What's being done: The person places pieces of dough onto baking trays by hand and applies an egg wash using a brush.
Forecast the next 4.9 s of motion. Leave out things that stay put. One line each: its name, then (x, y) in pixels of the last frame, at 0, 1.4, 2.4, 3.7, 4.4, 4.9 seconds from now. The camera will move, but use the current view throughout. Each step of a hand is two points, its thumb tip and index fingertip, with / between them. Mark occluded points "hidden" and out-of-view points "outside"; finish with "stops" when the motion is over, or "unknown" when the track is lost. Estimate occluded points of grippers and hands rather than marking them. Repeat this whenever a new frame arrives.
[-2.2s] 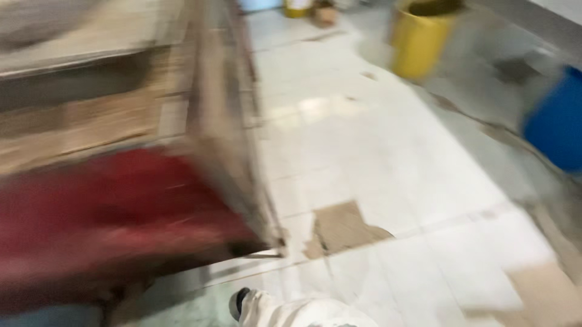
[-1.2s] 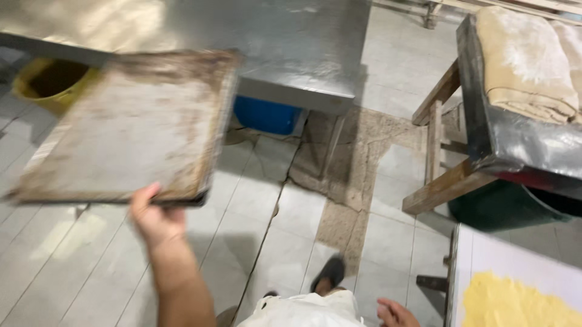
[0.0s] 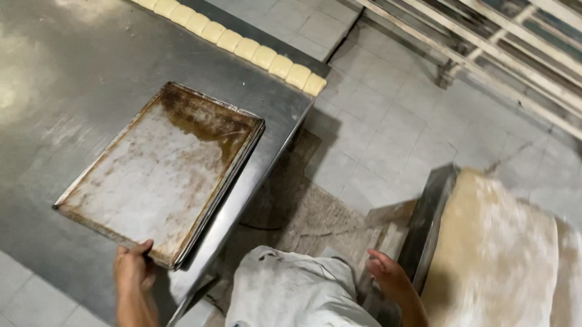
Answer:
baking tray with brown stain at one end: (162, 174) (188, 142) (185, 128) (174, 85) (109, 64) (109, 64)
baking tray with burnt edges: hidden hidden hidden (229, 61) (229, 61) (208, 42)
left hand: (142, 238)/(136, 234) (251, 90)/(259, 99) (258, 66)/(261, 71) (251, 31)/(249, 42) (244, 31)/(242, 36) (278, 54)/(278, 59)
right hand: (369, 260)/(368, 250) outside (173, 31)/(174, 35) outside outside (203, 11)/(200, 16)

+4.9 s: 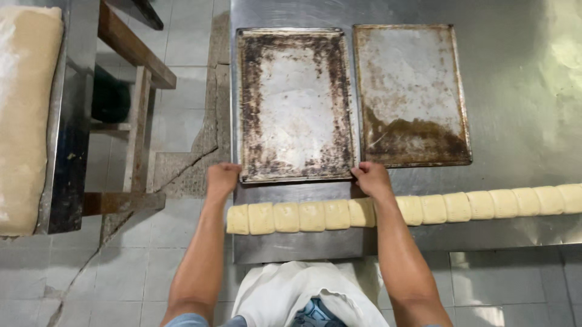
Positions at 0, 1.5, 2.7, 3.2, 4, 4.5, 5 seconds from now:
baking tray with burnt edges: (296, 104) outside outside outside stops
left hand: (237, 166)/(238, 166) (581, 148)/(569, 148) (559, 115)/(550, 111) outside outside outside outside
right hand: (354, 169)/(357, 168) outside outside outside outside outside outside

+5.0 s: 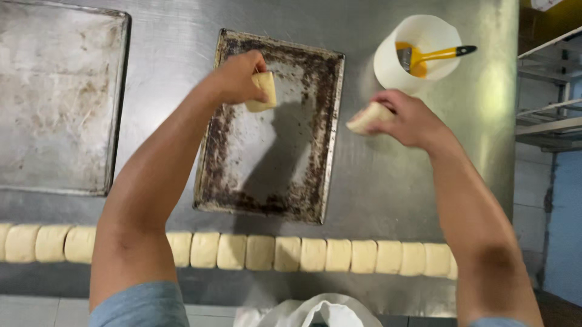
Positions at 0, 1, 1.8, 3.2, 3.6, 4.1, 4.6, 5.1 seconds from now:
filled dough piece: (261, 92) (252, 65) (244, 67) stops
filled dough piece: (369, 118) (320, 76) stops
filled dough piece: (438, 260) hidden (444, 262) (242, 126) (238, 131) (233, 121) stops
filled dough piece: hidden hidden (459, 261) (313, 133) (311, 138) (314, 130) stops
left hand: (267, 103)/(264, 77) (265, 69)/(267, 36) (437, 262)/(434, 240) (248, 136)/(253, 119) (242, 143)/(246, 120) (240, 132)/(252, 107) (333, 210)/(331, 199) (404, 265)/(409, 253)
right hand: (373, 131)/(377, 103) (341, 99)/(346, 74) (451, 271)/(456, 252) (311, 141)/(310, 119) (307, 145)/(306, 125) (309, 135)/(311, 114) (394, 237)/(393, 210) (420, 263)/(414, 242)

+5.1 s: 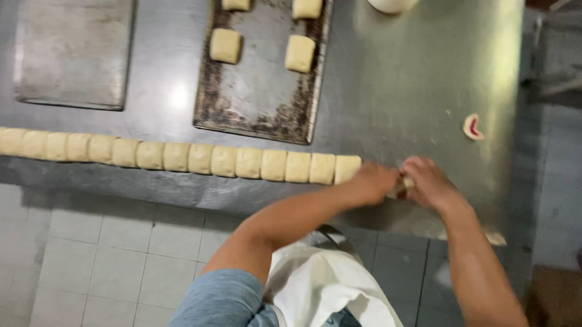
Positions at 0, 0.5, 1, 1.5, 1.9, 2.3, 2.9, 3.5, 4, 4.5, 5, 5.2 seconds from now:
filled dough piece: (375, 177) (241, 113) (224, 109) (216, 103) stops
filled dough piece: (406, 183) (318, 134) (291, 112) stops
filled dough piece: (322, 168) (322, 168) (322, 168) (321, 167) (328, 175) (225, 128) (263, 34) stops
filled dough piece: (347, 169) (347, 169) (347, 169) (347, 172) (362, 180) (265, 81) (258, 80) stops
small dough scrap with red filling: (473, 127) (473, 127) (473, 127) (473, 127) (473, 127) (473, 127) (473, 127) (473, 127) (472, 126) (338, 85) (252, 118) (252, 118)
left hand: (387, 190)/(393, 181) (248, 125)/(250, 102) (231, 118)/(236, 102) (316, 174)/(318, 167) (341, 185)/(345, 176) (239, 141)/(233, 120) (269, 51)/(274, 28) (273, 42)/(277, 18) (139, 180)/(131, 168) (138, 229)/(132, 218) (78, 171)/(76, 162) (128, 147)/(134, 140)
right hand: (405, 193)/(400, 172) (322, 142)/(322, 123) (291, 125)/(291, 107) (352, 187)/(353, 158) (357, 189)/(363, 172) (273, 95)/(274, 76) (277, 96)/(288, 73) (377, 170)/(388, 163) (472, 133)/(475, 129) (351, 93)/(355, 86) (278, 132)/(281, 114) (308, 168)/(320, 146)

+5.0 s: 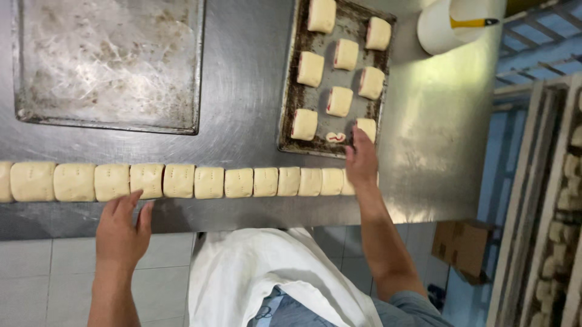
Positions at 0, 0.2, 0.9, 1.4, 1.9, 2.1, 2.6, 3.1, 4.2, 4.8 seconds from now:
filled dough piece: (332, 182) (332, 182) (346, 182) (209, 145) (86, 97) (92, 98) (58, 91) stops
filled dough piece: (349, 183) (349, 183) (371, 188) (301, 157) (169, 103) (170, 104) (165, 96) (163, 108) stops
filled dough piece: hidden hidden hidden hidden (343, 187) (343, 187) (343, 187) (343, 187) (343, 187) (277, 169)
left hand: (151, 205)/(142, 194) (222, 174)/(224, 166) (358, 195)/(355, 185) (212, 155)/(208, 132) (90, 105)/(95, 87) (93, 104)/(101, 87) (50, 108)/(37, 71) outside unknown
right hand: (348, 148)/(352, 132) (368, 177)/(374, 158) (364, 197)/(371, 182) (301, 167)/(306, 144) (178, 116)/(178, 97) (179, 116)/(180, 99) (177, 109)/(175, 80) (213, 122)/(219, 109) (87, 227)/(106, 210) (340, 165)/(340, 170)

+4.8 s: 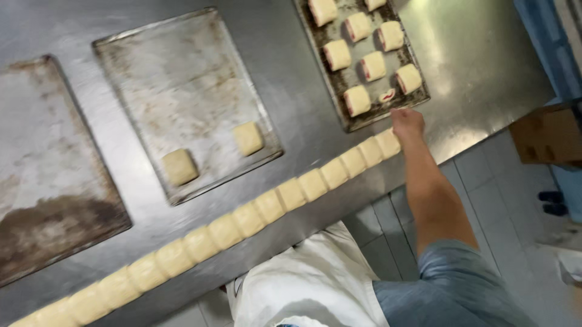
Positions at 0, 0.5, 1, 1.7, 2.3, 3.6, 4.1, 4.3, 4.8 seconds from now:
filled dough piece: (347, 141) (294, 155) (320, 147) (345, 173) (371, 161) (371, 102) (374, 98) stops
small dough scrap with red filling: (387, 95) (372, 99) (359, 133) (352, 157) (368, 150) hidden hidden hidden hidden
right hand: (393, 110)/(395, 116) (371, 97)/(373, 92) (362, 126)/(354, 116) (361, 155)/(350, 151) (390, 155)/(375, 146) (384, 95)/(376, 82) (370, 80)/(373, 67) (354, 72)/(364, 67) (354, 68)/(359, 57)

